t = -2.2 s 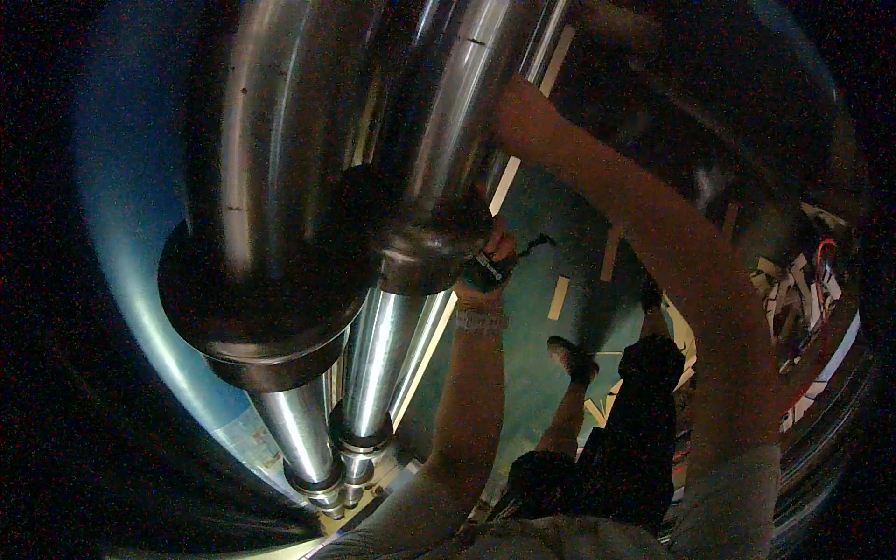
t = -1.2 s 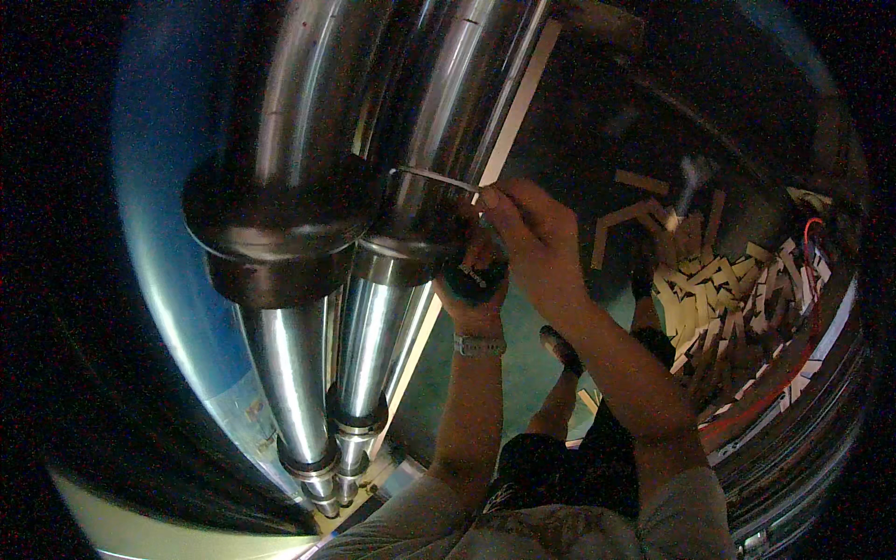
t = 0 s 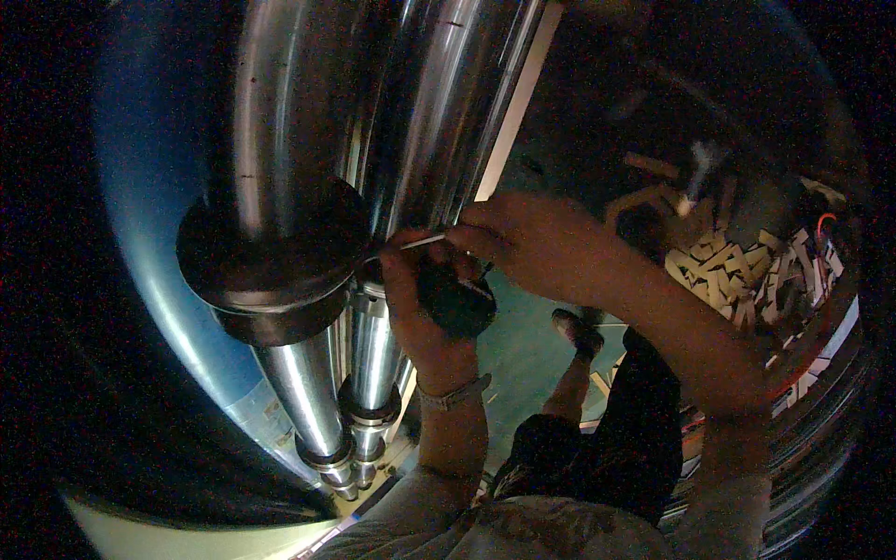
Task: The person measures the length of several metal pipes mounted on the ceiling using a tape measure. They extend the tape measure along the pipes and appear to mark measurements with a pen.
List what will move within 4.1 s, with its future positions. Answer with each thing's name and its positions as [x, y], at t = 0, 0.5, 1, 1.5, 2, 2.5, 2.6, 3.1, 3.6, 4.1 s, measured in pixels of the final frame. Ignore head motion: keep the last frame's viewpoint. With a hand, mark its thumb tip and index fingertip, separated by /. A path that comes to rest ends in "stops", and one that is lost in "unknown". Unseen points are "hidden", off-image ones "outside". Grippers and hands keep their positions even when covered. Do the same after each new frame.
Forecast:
green tape measure: [456, 298] [473, 311] [494, 346] [505, 358] hidden hidden hidden [539, 346] [528, 359] [506, 403]
metal hex key: [420, 241] [402, 207] [381, 219] [372, 228] [364, 219] [370, 217] [373, 213] [363, 220] hidden hidden
left hand: [385, 260]/[419, 236] [436, 261]/[439, 234] [465, 307]/[476, 284] [475, 314]/[471, 288] [523, 349]/[499, 324] [534, 356]/[509, 327] [531, 352]/[510, 326] [534, 315]/[527, 297] [514, 318]/[522, 301] [492, 377]/[493, 355]
right hand: [461, 241]/[469, 241] [447, 222]/[457, 217] [413, 231]/[419, 232] [400, 242]/[416, 250] [399, 245]/[410, 245] [402, 238]/[416, 245] [401, 238]/[414, 246] [397, 208]/[403, 211] [406, 163]/[410, 160] [409, 224]/[419, 205]

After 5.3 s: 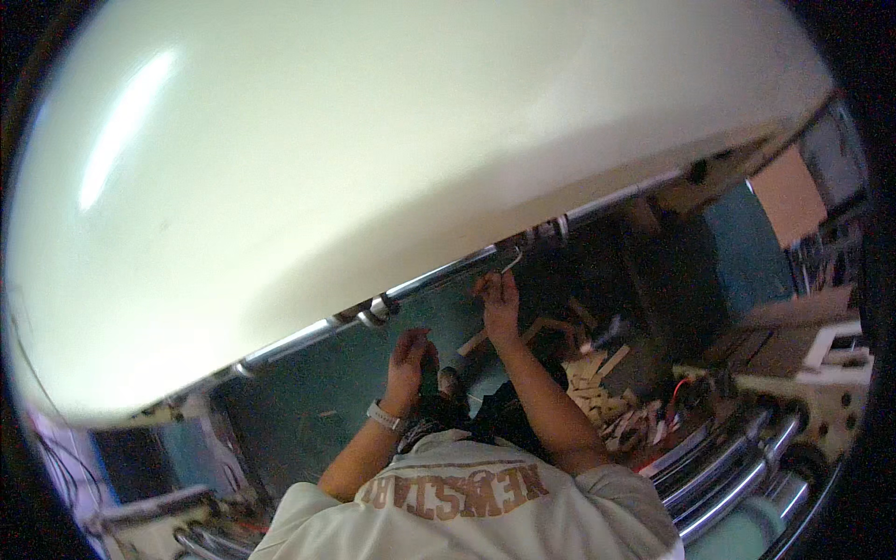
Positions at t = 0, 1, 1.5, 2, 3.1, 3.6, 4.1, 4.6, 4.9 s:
green tape measure: [428, 364] [414, 398] [404, 365] [313, 378] [311, 341] [309, 343] [304, 342] stops
metal hex key: [511, 262] [507, 283] [526, 288] [548, 295] hidden hidden hidden hidden hidden
left hand: [424, 340]/[429, 337] [431, 353]/[413, 318] [434, 376]/[392, 307] [332, 357]/[330, 350] [324, 308]/[326, 297] stops
right hand: [496, 275]/[494, 273] [523, 233]/[519, 251] [433, 366]/[424, 354] [531, 248]/[533, 245] [571, 223]/[579, 201] [570, 222]/[578, 202] [559, 208]/[559, 204] [561, 209]/[562, 205] [555, 235]/[563, 204]

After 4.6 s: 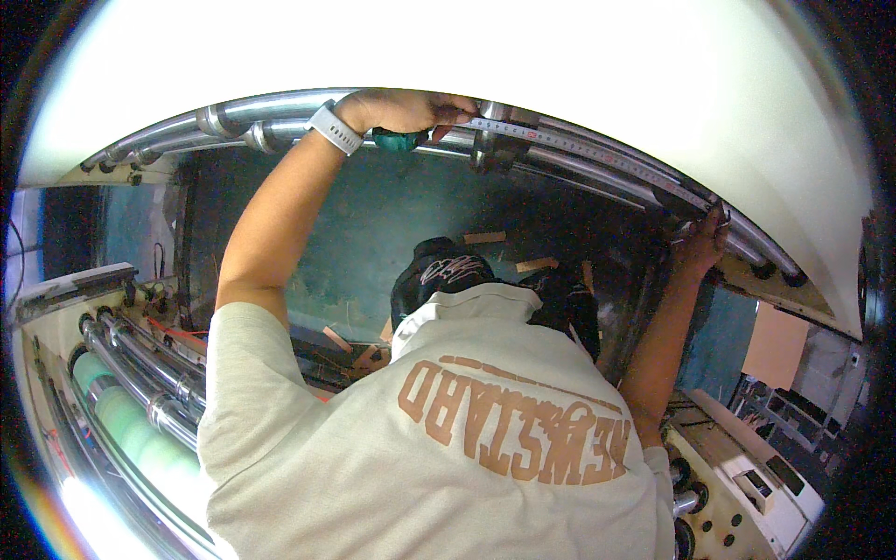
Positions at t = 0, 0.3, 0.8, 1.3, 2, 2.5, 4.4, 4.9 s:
green tape measure: [399, 139] [401, 133] [396, 125] [394, 126] [392, 124] [392, 121] [428, 128] [433, 137]
left hand: [468, 115]/[473, 117] [469, 112]/[474, 109] [464, 109]/[470, 105] [462, 110]/[468, 107] [463, 107]/[467, 103] [461, 104]/[464, 100] [480, 123]/[489, 103] [476, 116]/[480, 115]
right hand: [715, 213]/[714, 209] [688, 220]/[715, 209] [692, 214]/[712, 208] [711, 208]/[709, 206] [714, 207]/[710, 206] [690, 218]/[715, 198] [709, 207]/[709, 201] [706, 210]/[714, 208]

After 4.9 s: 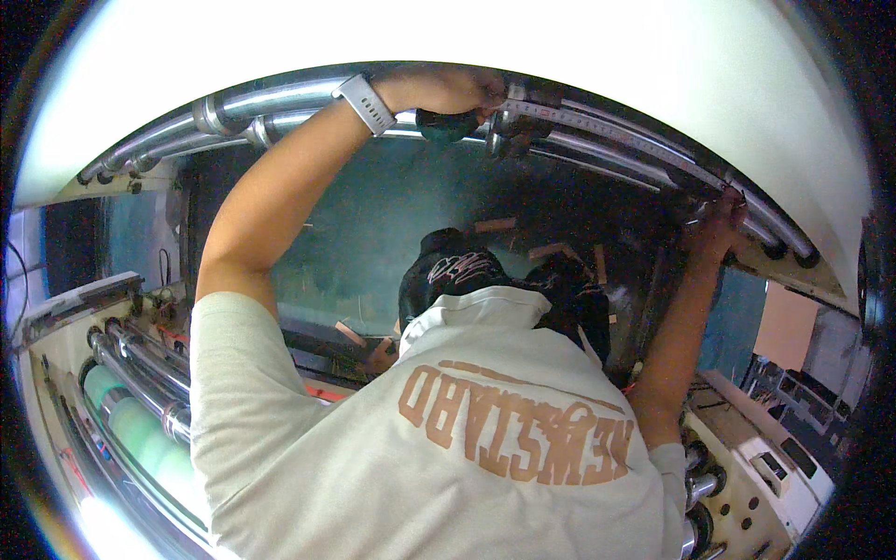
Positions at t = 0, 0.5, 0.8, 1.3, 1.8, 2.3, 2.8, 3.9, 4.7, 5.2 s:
metal hex key: [696, 220] [698, 220] [696, 220] [692, 218] [650, 216] [650, 214] [650, 213] hidden hidden hidden
left hand: [492, 102]/[495, 100] [502, 102]/[496, 99] [500, 99]/[495, 97] [496, 94]/[469, 101] [490, 99]/[474, 104] [483, 100]/[472, 103] [490, 98]/[470, 106] [501, 102]/[494, 100] [500, 92]/[500, 86] [500, 100]/[504, 93]
right hand: [723, 193]/[730, 190] [725, 195]/[727, 187] [714, 191]/[729, 184] [724, 188]/[726, 192] [698, 190]/[680, 184] [704, 192]/[685, 188] [704, 192]/[686, 188] [731, 197]/[730, 186] [713, 202]/[733, 191] [717, 195]/[730, 195]

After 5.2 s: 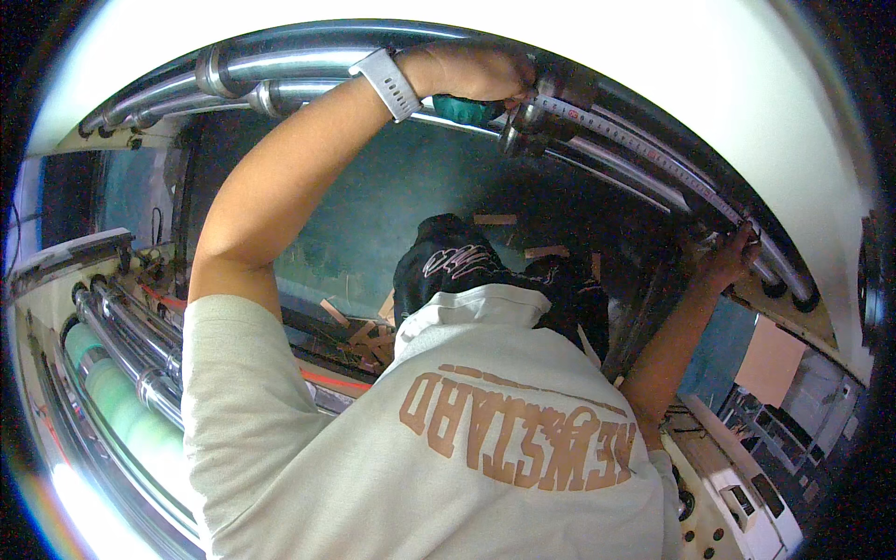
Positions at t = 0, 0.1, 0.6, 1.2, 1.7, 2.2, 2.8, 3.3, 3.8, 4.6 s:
green tape measure: [466, 108] [465, 108] [454, 109] [410, 190] [395, 212] [412, 225] [335, 228] [353, 213] [340, 215] [369, 219]
left hand: [525, 95]/[529, 88] [522, 94]/[523, 89] [516, 88]/[513, 85] [438, 182]/[430, 180] [424, 200]/[417, 199] [441, 212]/[434, 213] [360, 211]/[362, 213] [385, 202]/[382, 207] [370, 211]/[365, 209] [393, 216]/[391, 212]
right hand: [728, 226]/[741, 228] [729, 224]/[739, 226] [729, 217]/[733, 210] [706, 215]/[706, 203] [700, 186]/[711, 167] [678, 186]/[669, 206] [671, 188]/[647, 173] [660, 198]/[646, 190] [657, 201]/[651, 194] [649, 205]/[643, 205]

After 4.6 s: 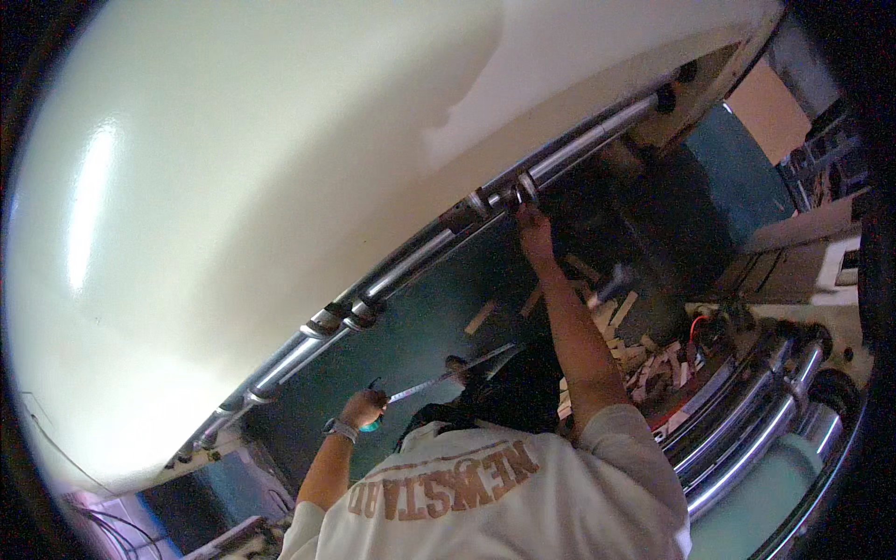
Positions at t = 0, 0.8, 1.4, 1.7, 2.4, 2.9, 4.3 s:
green tape measure: [371, 419] [425, 428] [403, 412] [395, 426] [385, 422] [377, 423] [345, 343]
metal hex key: [519, 199] [526, 220] [489, 254] [484, 254] [483, 253] [486, 250] hidden
grooved steel shaft collar: [519, 189] [505, 204] [473, 226] [469, 225] [466, 222] [470, 221] hidden
left hand: [384, 405]/[381, 403] [433, 401]/[428, 406] [404, 393]/[404, 396] [394, 404]/[394, 409] [386, 401]/[388, 408] [380, 403]/[381, 409] [348, 328]/[347, 323]
right hand: [520, 209]/[518, 214] [530, 209]/[524, 218] [488, 222]/[479, 229] [487, 220]/[476, 229] [485, 222]/[476, 230] [489, 219]/[479, 224] [499, 203]/[502, 202]

